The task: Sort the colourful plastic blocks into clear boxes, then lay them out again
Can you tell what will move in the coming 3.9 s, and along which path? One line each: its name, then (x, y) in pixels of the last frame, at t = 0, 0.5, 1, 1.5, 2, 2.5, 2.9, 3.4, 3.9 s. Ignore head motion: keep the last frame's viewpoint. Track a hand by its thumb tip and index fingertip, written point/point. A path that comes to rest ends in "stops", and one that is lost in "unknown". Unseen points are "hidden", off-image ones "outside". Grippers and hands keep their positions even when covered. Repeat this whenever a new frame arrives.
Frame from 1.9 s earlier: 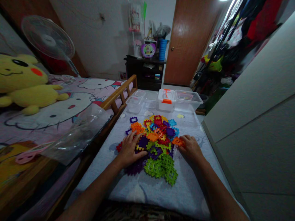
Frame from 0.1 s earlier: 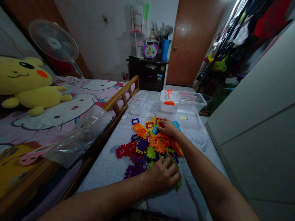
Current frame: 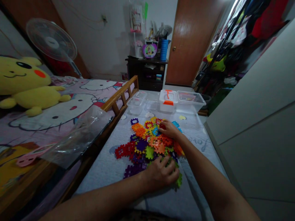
pile of colourful plastic blocks: (150, 146) (154, 150) (155, 148) (154, 145) (154, 148) (156, 148) (152, 148) (156, 151) (155, 151)
left hand: (174, 174)/(176, 171) (162, 136)/(161, 126) (152, 136)/(158, 121) (153, 120)/(151, 118) (162, 121)/(161, 123) (155, 151)/(158, 140) (143, 177)/(140, 149) (147, 151)/(146, 137) (138, 120)/(137, 118)
right hand: (158, 129)/(159, 128) (167, 130)/(164, 133) (168, 133)/(164, 128) (175, 128)/(174, 126) (168, 130)/(167, 126) (172, 126)/(170, 128) (159, 127)/(160, 128) (167, 137)/(166, 138) (165, 129)/(163, 126)

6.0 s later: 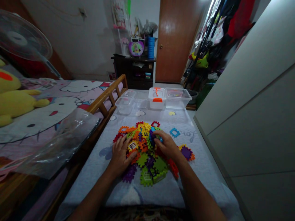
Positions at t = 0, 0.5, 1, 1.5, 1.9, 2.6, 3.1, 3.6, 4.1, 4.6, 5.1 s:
solid red square block: hidden hidden hidden hidden (169, 132) (172, 134) (169, 135) (169, 135) (174, 139) stops
left hand: (134, 151)/(132, 138) (154, 192)/(160, 170) (160, 175)/(162, 158) (145, 162)/(146, 148) (118, 135)/(118, 133) (121, 134)/(121, 131) (128, 127)/(126, 124) (132, 126)/(131, 127) (155, 123)/(154, 121) (153, 129)/(153, 130) (121, 124)/(120, 124)
right hand: (155, 140)/(152, 135) (176, 165)/(176, 143) (169, 149)/(165, 138) (162, 147)/(160, 136) (168, 134)/(166, 136) (172, 139)/(172, 132) (175, 140)/(173, 131) (171, 138)/(171, 133) (177, 142)/(174, 133) (176, 145)/(173, 136) (176, 144)/(175, 135)

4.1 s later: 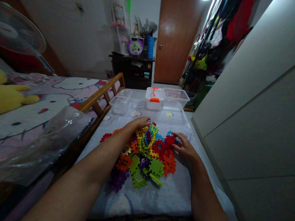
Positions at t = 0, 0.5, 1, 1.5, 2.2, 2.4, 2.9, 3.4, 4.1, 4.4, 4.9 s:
solid red square block: (170, 141) (170, 142) (171, 141) (182, 127) (180, 129) (180, 128) (179, 123) stops
left hand: (151, 123)/(150, 122) (149, 130)/(149, 131) (115, 124)/(114, 124) (113, 129)/(113, 129) stops
right hand: (173, 145)/(171, 135) (172, 148)/(169, 138) (172, 146)/(171, 137) (180, 132)/(183, 126) (179, 133)/(179, 125) (179, 133)/(179, 126) (180, 128)/(180, 120) (180, 129)/(178, 121) (179, 126)/(182, 118) (176, 123)/(183, 119) (178, 122)/(184, 120)

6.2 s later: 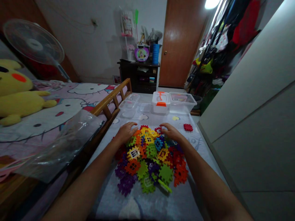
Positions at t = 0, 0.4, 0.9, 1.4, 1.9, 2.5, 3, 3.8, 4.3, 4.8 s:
pile of colourful plastic blocks: (148, 157) (150, 158) (151, 162) stops
yellow square window block: hidden hidden (165, 133) (165, 133) (165, 133) (165, 133) (161, 132) (163, 131) (171, 127) (167, 131)
left hand: (137, 128)/(137, 126) (152, 132)/(152, 129) (153, 131)/(159, 127) (154, 137)/(159, 136) (125, 135)/(122, 133) (125, 135)/(125, 132) (124, 136)/(124, 136) stops
right hand: (162, 130)/(158, 128) (162, 136)/(160, 133) (170, 137)/(167, 132) (173, 134)/(172, 130) (172, 138)/(170, 134) (169, 139)/(166, 137) (164, 140)/(158, 132) (167, 135)/(167, 129) (174, 131)/(173, 129) (169, 135)/(169, 131)

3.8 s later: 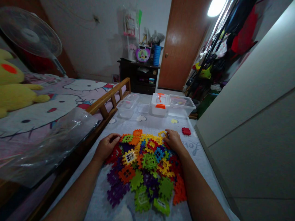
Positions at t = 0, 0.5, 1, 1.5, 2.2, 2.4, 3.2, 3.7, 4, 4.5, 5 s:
yellow square window block: (162, 134) (171, 132) (166, 135) (163, 137) (167, 134) (167, 135) (167, 135) (168, 135) (167, 135) (170, 133) (173, 133)
left hand: (120, 138)/(121, 138) (121, 138)/(120, 138) (121, 138)/(120, 138) (121, 139)/(120, 138) (121, 139)/(121, 138) (122, 139)/(121, 138) (121, 132)/(120, 131) stops
right hand: (165, 138)/(165, 131) (172, 135)/(171, 133) (167, 138)/(167, 134) (162, 141)/(159, 137) (171, 132)/(171, 132) (171, 134)/(170, 132) (168, 140)/(168, 133) (167, 138)/(168, 132) (166, 139)/(167, 133) (168, 136)/(171, 129) (176, 135)/(175, 128)

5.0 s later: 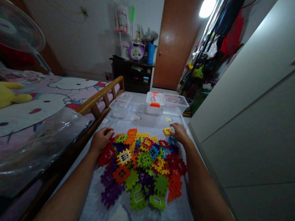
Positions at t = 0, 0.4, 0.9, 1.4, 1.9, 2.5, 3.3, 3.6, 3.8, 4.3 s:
yellow square window block: (167, 131) (167, 131) (173, 122) (172, 128) stops
right hand: (171, 133)/(169, 126) (170, 136)/(165, 130) (173, 127)/(172, 119) (174, 132)/(172, 121) (174, 133)/(171, 126) (173, 133)/(171, 126) (179, 149)/(178, 147) (175, 148)/(173, 145) (168, 149)/(164, 146) (173, 144)/(170, 142)

